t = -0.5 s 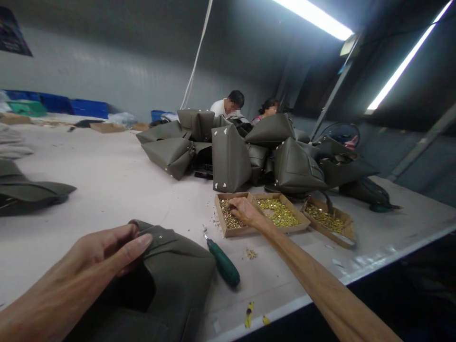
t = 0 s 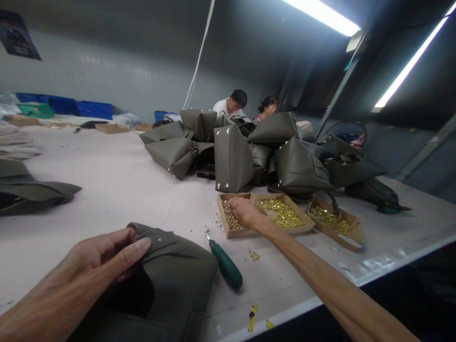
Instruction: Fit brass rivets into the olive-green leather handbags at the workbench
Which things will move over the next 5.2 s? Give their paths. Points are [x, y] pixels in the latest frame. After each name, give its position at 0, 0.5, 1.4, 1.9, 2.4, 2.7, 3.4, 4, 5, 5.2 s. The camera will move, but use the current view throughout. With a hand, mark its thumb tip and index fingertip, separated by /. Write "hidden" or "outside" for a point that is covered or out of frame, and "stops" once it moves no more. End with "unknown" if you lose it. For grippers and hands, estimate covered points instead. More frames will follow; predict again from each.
olive-green leather handbag: [160, 293] [131, 320] outside [134, 332] outside outside outside outside stops
small brass rivet: hidden hidden hidden hidden hidden [155, 234] [130, 248] [122, 257] hidden hidden
left hand: [150, 243]/[139, 253] [143, 241]/[132, 263] [135, 250]/[127, 272] [138, 249]/[126, 278] [121, 257]/[122, 271] [116, 263]/[125, 272] [102, 264]/[120, 270] [103, 266]/[116, 276] stops

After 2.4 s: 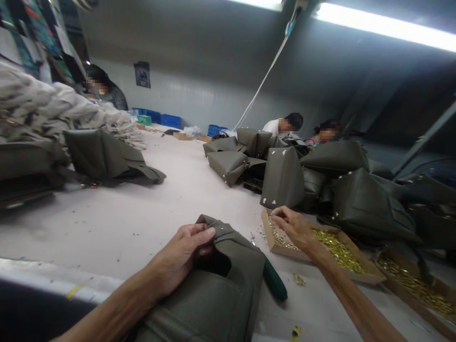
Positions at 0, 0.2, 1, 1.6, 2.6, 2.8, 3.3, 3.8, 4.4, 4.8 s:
olive-green leather handbag: [212, 290] [210, 295] [201, 294] [201, 297] [204, 297] [204, 297] [209, 284] [219, 265] [218, 261] [214, 257]
small brass rivet: hidden [235, 223] [218, 227] [215, 231] hidden hidden hidden hidden hidden hidden
left hand: [219, 230]/[213, 241] [218, 232]/[216, 242] [211, 230]/[213, 239] [212, 231]/[212, 242] [211, 230]/[212, 241] [211, 231]/[212, 241] [211, 230]/[213, 242] [210, 230]/[211, 242] [210, 232]/[215, 244] [209, 234]/[216, 245]

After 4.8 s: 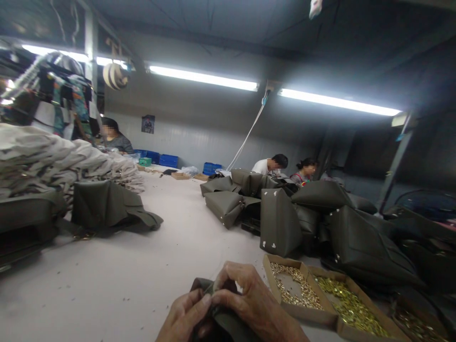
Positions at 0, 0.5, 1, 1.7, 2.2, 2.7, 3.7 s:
olive-green leather handbag: [217, 323] [215, 326] outside outside [215, 319] outside outside
right hand: [216, 296]/[220, 298] [217, 295]/[221, 294] [210, 288]/[212, 280] [209, 292]/[216, 296] [205, 294]/[213, 295] [199, 290]/[208, 285] [213, 277]/[216, 282]

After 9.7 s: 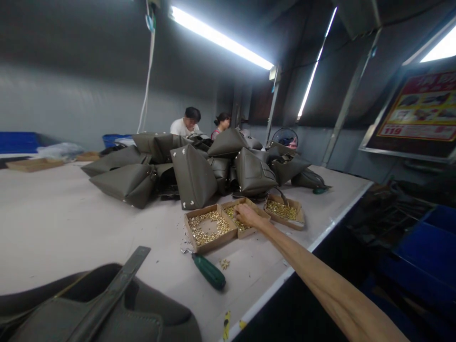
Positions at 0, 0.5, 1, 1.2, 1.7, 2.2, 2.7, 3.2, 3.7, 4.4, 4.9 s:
olive-green leather handbag: [107, 312] [133, 328] [151, 300] [153, 296] [156, 294] [157, 325] outside outside outside outside outside
small brass rivet: hidden [123, 220] hidden hidden outside hidden hidden hidden hidden hidden hidden
right hand: [230, 216]/[231, 212] [129, 223]/[132, 222] unknown

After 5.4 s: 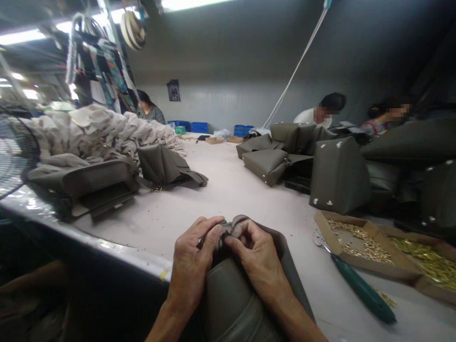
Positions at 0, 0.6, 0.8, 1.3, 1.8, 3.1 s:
olive-green leather handbag: [242, 294] [253, 311] [253, 314] [252, 318] [253, 310] [216, 306]
left hand: [221, 225]/[225, 220] [224, 227]/[222, 220] [227, 228]/[225, 243] [234, 233]/[228, 225] [225, 226]/[221, 218] [235, 234]/[233, 261]
right hand: [227, 237]/[234, 240] [232, 239]/[239, 241] [230, 237]/[240, 241] [231, 235]/[237, 239] [244, 234]/[241, 240] [255, 272]/[246, 240]

